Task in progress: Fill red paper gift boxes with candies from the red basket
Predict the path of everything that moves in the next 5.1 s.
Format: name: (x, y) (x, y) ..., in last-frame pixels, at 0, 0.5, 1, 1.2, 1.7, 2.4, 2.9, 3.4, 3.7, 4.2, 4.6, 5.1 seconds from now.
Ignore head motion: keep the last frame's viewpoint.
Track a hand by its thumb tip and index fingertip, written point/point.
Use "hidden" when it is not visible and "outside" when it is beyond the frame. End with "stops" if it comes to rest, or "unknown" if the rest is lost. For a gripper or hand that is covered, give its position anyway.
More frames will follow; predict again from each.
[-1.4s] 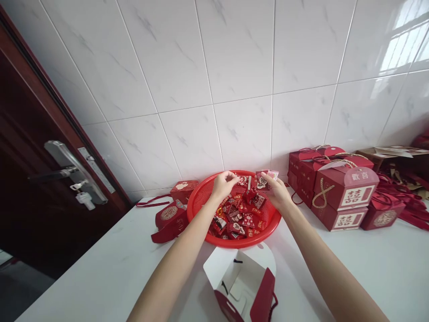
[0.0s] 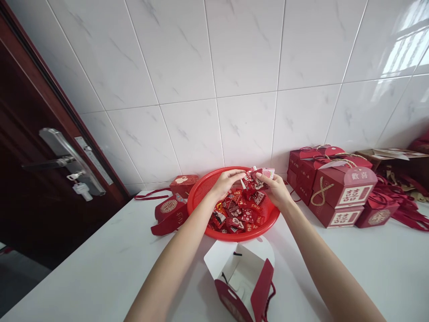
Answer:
red paper gift box with cord handles: (242, 282) (242, 282) (246, 285) (249, 294) (249, 293) (248, 296) (248, 301) (248, 297) (249, 299) (246, 301) (248, 299) (244, 302)
handful of red and pink wrapped candies: (257, 179) (251, 189) (246, 234) (236, 254) (240, 246) (248, 288) (244, 301) (243, 298) hidden hidden hidden hidden
left hand: (248, 174)/(247, 173) (233, 203)/(232, 185) (228, 304)/(224, 263) (222, 314)/(222, 272) (221, 314)/(226, 267) (222, 314)/(226, 265) (224, 315)/(220, 281) (224, 318)/(225, 287) outside/(254, 282) (240, 300)/(236, 263) (245, 306)/(246, 268) (239, 302)/(242, 270)
right hand: (256, 173)/(255, 174) (247, 189)/(249, 188) (237, 255)/(249, 252) (231, 274)/(244, 262) (230, 245)/(249, 247) (250, 265)/(242, 269) (238, 282)/(250, 300) (275, 274)/(276, 254) (261, 274)/(266, 256) (259, 292)/(256, 282) (276, 293)/(283, 293) (279, 294)/(273, 273)

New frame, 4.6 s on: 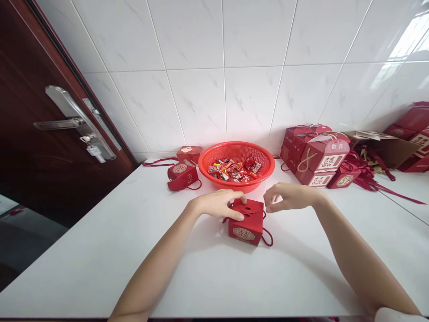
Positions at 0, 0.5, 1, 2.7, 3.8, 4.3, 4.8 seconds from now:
red paper gift box with cord handles: (245, 222) (243, 222) (252, 201) (353, 156) (359, 154) stops
left hand: (245, 220)/(245, 206) (241, 219)/(241, 207) (240, 184)/(244, 170) (235, 178)/(236, 184) (217, 167)/(221, 168) (181, 172)/(175, 176) (178, 160)/(172, 154)
right hand: (265, 213)/(269, 216) (268, 211)/(264, 204) (267, 178)/(270, 175) (359, 120)/(360, 130) (264, 220)/(257, 219) (257, 221)/(251, 222) (258, 221)/(254, 225)

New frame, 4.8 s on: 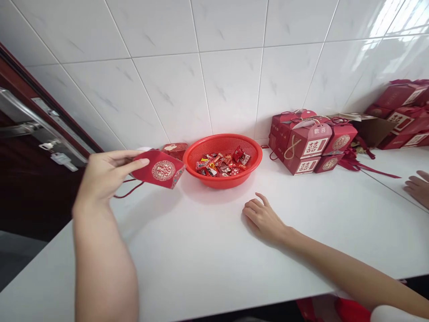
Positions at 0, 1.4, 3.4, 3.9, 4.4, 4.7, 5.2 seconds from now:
red paper gift box with cord handles: (158, 169) (224, 219) (237, 212) (234, 206) stops
left hand: (152, 161)/(147, 154) (208, 211)/(228, 225) unknown
right hand: (248, 214)/(244, 218) (221, 211)/(221, 208) (262, 225)/(241, 184) (256, 169)/(246, 160) (224, 152)/(223, 151) (228, 153)/(228, 151) (229, 150)/(231, 146)

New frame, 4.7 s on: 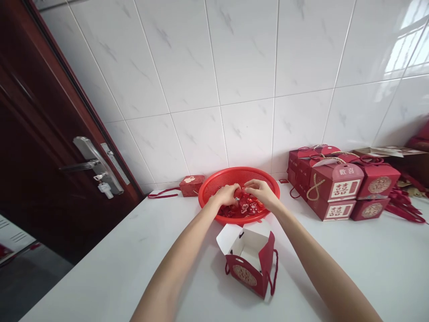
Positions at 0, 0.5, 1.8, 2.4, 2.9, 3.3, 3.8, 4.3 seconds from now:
handful of red and yellow wrapped candies: (240, 191) (246, 187) (251, 186) stops
left hand: (238, 207)/(240, 195) (248, 197)/(245, 177) (234, 212)/(236, 206) (228, 197)/(229, 194) (236, 199)/(230, 197) (227, 196)/(224, 195) (230, 190)/(227, 193) (229, 204)/(227, 200)
right hand: (245, 190)/(244, 188) (245, 188)/(248, 183) (250, 179)/(255, 180) (250, 181)/(255, 179) (250, 181)/(255, 180) (250, 182)/(255, 180) (250, 182)/(255, 180) (250, 183)/(252, 184)

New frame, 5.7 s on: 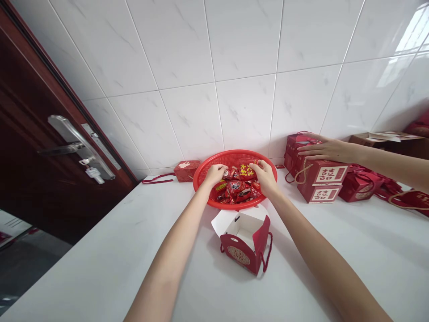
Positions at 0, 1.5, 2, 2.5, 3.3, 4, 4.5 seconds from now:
left hand: (225, 168)/(230, 171) (230, 172)/(232, 173) (236, 195)/(239, 186) (233, 189)/(234, 187) (231, 178)/(231, 178) (230, 178)/(232, 175) (229, 178)/(228, 176)

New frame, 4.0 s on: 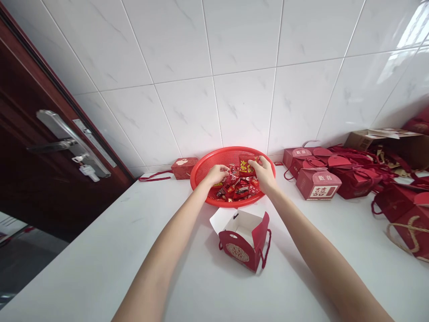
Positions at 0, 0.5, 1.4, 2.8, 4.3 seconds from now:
handful of red and yellow wrapped candies: (247, 165) (246, 165) (246, 166) (254, 157) (254, 206)
left hand: (228, 175)/(230, 172) (227, 175)/(226, 173) (238, 163)/(235, 165) (232, 190)/(237, 188) unknown
right hand: (248, 159)/(254, 163) (248, 159)/(253, 161) (237, 167)/(244, 162) (249, 157)/(255, 155) (245, 219)/(244, 194)

